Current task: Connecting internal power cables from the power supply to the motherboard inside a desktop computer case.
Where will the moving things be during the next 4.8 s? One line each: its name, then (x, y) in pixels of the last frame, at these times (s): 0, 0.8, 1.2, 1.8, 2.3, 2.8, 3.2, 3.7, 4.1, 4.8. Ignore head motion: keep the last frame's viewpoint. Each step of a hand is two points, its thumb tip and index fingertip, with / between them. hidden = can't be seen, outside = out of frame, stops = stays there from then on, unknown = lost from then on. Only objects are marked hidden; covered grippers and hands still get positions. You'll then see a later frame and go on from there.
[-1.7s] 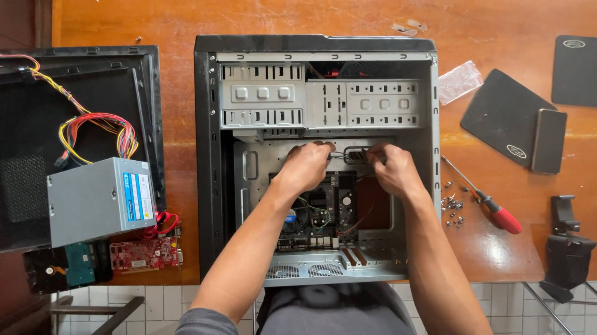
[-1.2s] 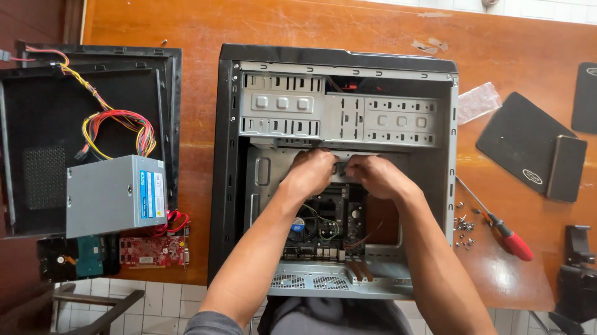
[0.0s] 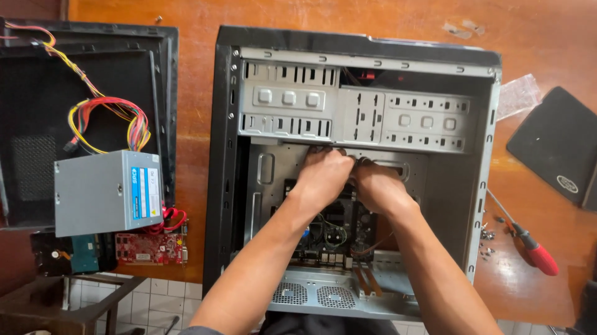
bundle of thin dark cables: (357, 162) (357, 168) (369, 169) (357, 168) stops
right hand: (359, 184)/(364, 179) (365, 179)/(359, 179) (381, 168)/(377, 167) (355, 184)/(352, 186) (360, 184)/(363, 179) (361, 190)/(362, 179) (359, 194)/(362, 180) (358, 192)/(362, 179) (357, 192)/(361, 181) (356, 192)/(354, 186)

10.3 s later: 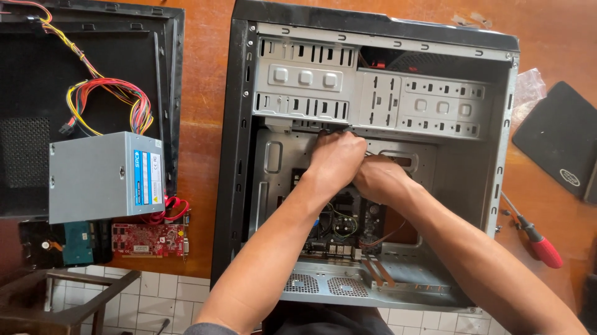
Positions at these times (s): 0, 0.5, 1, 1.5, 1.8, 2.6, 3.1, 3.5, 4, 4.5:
left hand: (352, 155)/(355, 164) (355, 155)/(357, 163) (356, 157)/(357, 161) (353, 157)/(354, 160) (353, 156)/(354, 159) (351, 156)/(352, 158) (344, 152)/(347, 157) (339, 157)/(341, 158) (339, 157)/(342, 162) (346, 159)/(348, 160)
right hand: (359, 176)/(364, 179) (353, 175)/(360, 177) (350, 177)/(356, 176) (349, 178)/(361, 182) (357, 180)/(364, 184) (350, 172)/(355, 175) (402, 205)/(402, 192) (494, 195)/(493, 186) (545, 190)/(546, 187) (398, 169)/(398, 164)

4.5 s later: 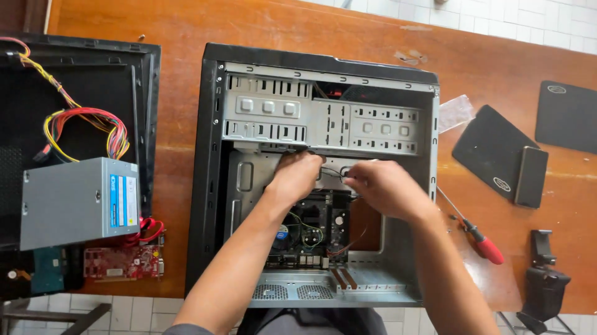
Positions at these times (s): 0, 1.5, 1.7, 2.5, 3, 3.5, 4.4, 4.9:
left hand: (311, 175)/(314, 176) (322, 178)/(319, 179) (323, 179)/(322, 174) (322, 179)/(319, 181) (319, 180)/(318, 178) (320, 188)/(321, 175) (325, 175)/(329, 173) (324, 180)/(328, 173)
right hand: (351, 181)/(352, 177) (343, 172)/(341, 173) (343, 171)/(341, 173) (345, 174)/(344, 174) (349, 171)/(347, 170) (355, 172)/(355, 176) (346, 178)/(339, 176) (343, 175)/(338, 172)

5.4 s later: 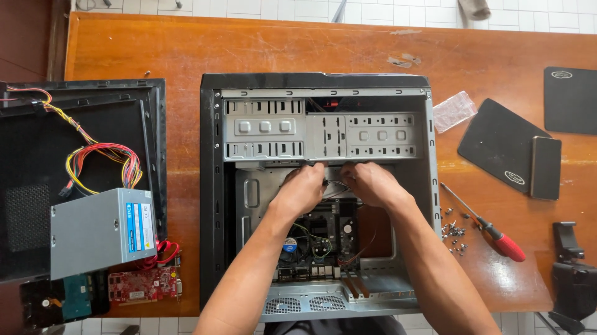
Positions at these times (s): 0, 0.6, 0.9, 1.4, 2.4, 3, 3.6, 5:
bundle of thin dark cables: (336, 181) (336, 183) (333, 186) (327, 190) (329, 192) (324, 192) (321, 185) (323, 183)
left hand: (322, 189)/(318, 180) (322, 194)/(324, 190) (317, 196)/(318, 195) (308, 203)/(310, 203) (319, 200)/(314, 202) (312, 191)/(314, 191) (315, 191)/(311, 187) (311, 187)/(311, 188)
right hand: (345, 182)/(342, 178) (345, 186)/(342, 184) (339, 184)/(336, 185) (341, 186)/(334, 188) (339, 193)/(327, 190) (329, 194)/(324, 194) (321, 196)/(318, 195) (321, 197)/(319, 198)

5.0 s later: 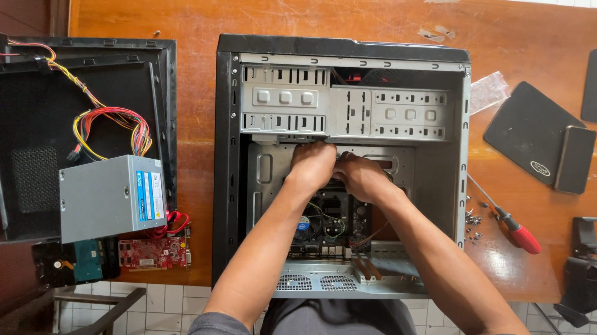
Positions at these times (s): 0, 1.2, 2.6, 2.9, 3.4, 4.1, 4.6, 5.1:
right hand: (337, 176)/(334, 177) (337, 175)/(334, 175) (339, 177)/(335, 177) (338, 178)/(336, 177) (337, 176)/(335, 174) (337, 180)/(337, 177) (344, 184)/(342, 178) (345, 186)/(343, 179)

